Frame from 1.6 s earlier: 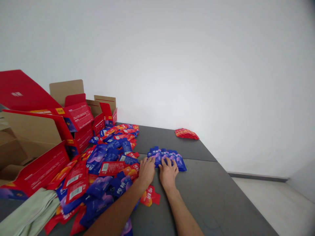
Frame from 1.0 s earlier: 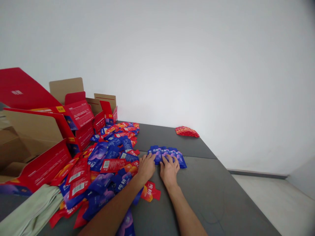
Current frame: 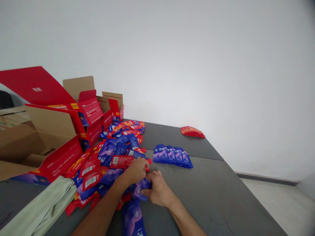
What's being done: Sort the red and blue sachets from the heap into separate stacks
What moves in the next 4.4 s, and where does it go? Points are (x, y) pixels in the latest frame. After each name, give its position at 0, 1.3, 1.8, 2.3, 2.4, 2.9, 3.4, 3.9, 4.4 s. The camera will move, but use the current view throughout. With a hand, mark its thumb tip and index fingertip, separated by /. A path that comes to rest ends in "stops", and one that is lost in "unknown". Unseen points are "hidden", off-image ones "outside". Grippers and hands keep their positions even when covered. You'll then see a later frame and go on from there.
blue sachet: (142, 188) (155, 166) (170, 158) (180, 156) stops
blue sachet: (138, 182) (138, 182) (138, 182) (138, 182) (138, 182) (138, 182) (138, 182) (138, 182) (138, 190)
left hand: (143, 168)/(149, 168) (149, 152)/(149, 156) (169, 170)/(167, 154) (180, 166)/(177, 152) (180, 165)/(177, 152) (182, 164)/(180, 155) (180, 164)/(179, 157) (154, 163)/(159, 160) (143, 158)/(148, 156)
right hand: (143, 191)/(145, 183) (157, 172)/(157, 175) (171, 163)/(174, 155) (183, 165)/(184, 155) (184, 164)/(185, 155) (187, 163)/(187, 157) (187, 166)/(189, 157) (169, 169)/(167, 168) (142, 178)/(142, 178)

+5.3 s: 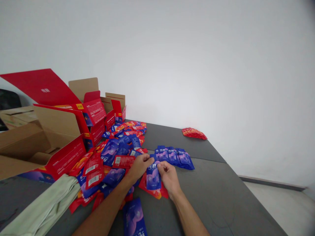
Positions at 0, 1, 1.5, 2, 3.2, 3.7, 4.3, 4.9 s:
blue sachet: (153, 175) (151, 166) (163, 157) (177, 152) (178, 154) (178, 157) (178, 157) hidden
blue sachet: (135, 218) (135, 218) (135, 218) (135, 218) (135, 218) (135, 218) (138, 205) (159, 165)
left hand: (153, 159)/(149, 164) (149, 153)/(148, 159) (161, 168)/(160, 159) (173, 161)/(172, 152) (171, 162)/(172, 159) (148, 165)/(152, 165) (150, 161)/(155, 162) (156, 163)/(156, 164)
right hand: (158, 164)/(157, 170) (156, 166)/(157, 172) (165, 161)/(167, 160) (179, 160)/(180, 152) (181, 165)/(180, 158) (146, 199)/(147, 194) (144, 196)/(146, 194) (169, 163)/(172, 160)

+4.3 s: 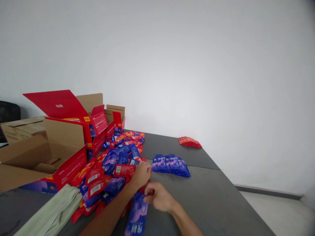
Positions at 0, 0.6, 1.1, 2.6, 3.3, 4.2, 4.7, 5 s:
blue sachet: (138, 214) (158, 173) (160, 171) (159, 167) (167, 157) (166, 162) stops
left hand: (149, 169)/(153, 169) (155, 170)/(155, 171) (155, 165)/(154, 165) (160, 175)/(158, 168) (166, 168)/(164, 158) (165, 172)/(163, 162) (151, 173)/(151, 166) (137, 162)/(140, 159)
right hand: (145, 200)/(146, 199) (166, 169)/(169, 167) (167, 169)/(170, 177) (163, 171)/(164, 171) (172, 166)/(172, 160) (172, 170)/(172, 164) (156, 173)/(153, 171) (152, 175)/(147, 174)

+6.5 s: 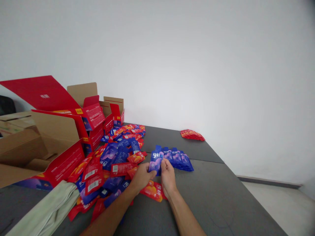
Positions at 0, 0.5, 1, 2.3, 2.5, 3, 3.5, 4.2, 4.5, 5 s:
row of overlapping blue sachets: (174, 159) (174, 159) (174, 159) (171, 156) (170, 158) (171, 157) (170, 153) (169, 144) (169, 139) (169, 134)
blue sachet: (156, 162) (152, 161) (165, 155) (172, 155) hidden hidden hidden hidden hidden hidden
left hand: (156, 172)/(155, 171) (153, 163)/(153, 165) (165, 162)/(161, 158) (176, 166)/(167, 150) (177, 171)/(168, 152) (172, 167)/(171, 153) (172, 163)/(171, 150) (171, 148)/(170, 139) (172, 141)/(170, 134) (171, 134)/(170, 128)
right hand: (163, 160)/(160, 163) (156, 167)/(155, 169) (170, 161)/(171, 157) (181, 166)/(182, 154) (180, 170)/(185, 155) (179, 167)/(180, 156) (178, 163)/(179, 152) (176, 148)/(177, 141) (176, 143)/(176, 136) (174, 136)/(175, 131)

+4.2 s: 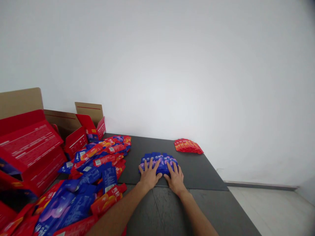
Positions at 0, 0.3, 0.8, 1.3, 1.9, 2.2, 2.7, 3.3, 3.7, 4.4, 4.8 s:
row of overlapping blue sachets: (159, 163) (160, 155) (160, 146) (159, 143) stops
left hand: (161, 174)/(159, 160) (162, 163)/(160, 152) (162, 150)/(160, 142) (162, 147)/(160, 139) (161, 146)/(159, 138) (160, 147)/(158, 138) (159, 159)/(157, 147) (149, 194)/(147, 176) outside/(139, 225) outside outside
right hand: (167, 174)/(168, 162) (167, 163)/(168, 154) (166, 152)/(167, 144) (165, 148)/(166, 142) (164, 147)/(165, 140) (164, 148)/(166, 139) (163, 159)/(165, 148) (158, 194)/(161, 176) (151, 234)/(154, 209) outside outside/(148, 229)

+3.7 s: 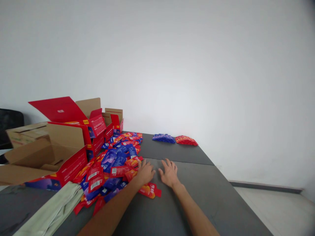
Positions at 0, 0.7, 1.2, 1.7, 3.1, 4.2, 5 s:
red sachet: (150, 191) (151, 190) (151, 174) (155, 172) (167, 163) stops
red sachet: (131, 175) (131, 175) (131, 175) (131, 175) (131, 173) (150, 170) (153, 178)
left hand: (154, 171)/(154, 169) (148, 189)/(152, 181) (152, 171)/(151, 171) (154, 163)/(152, 169) (143, 172)/(144, 167) (150, 163)/(149, 163) (153, 166)/(150, 170)
right hand: (161, 169)/(162, 160) (160, 172)/(158, 170) (160, 169)/(159, 166) (159, 168)/(158, 174) (167, 169)/(166, 164) (154, 168)/(153, 173) (155, 167)/(156, 171)

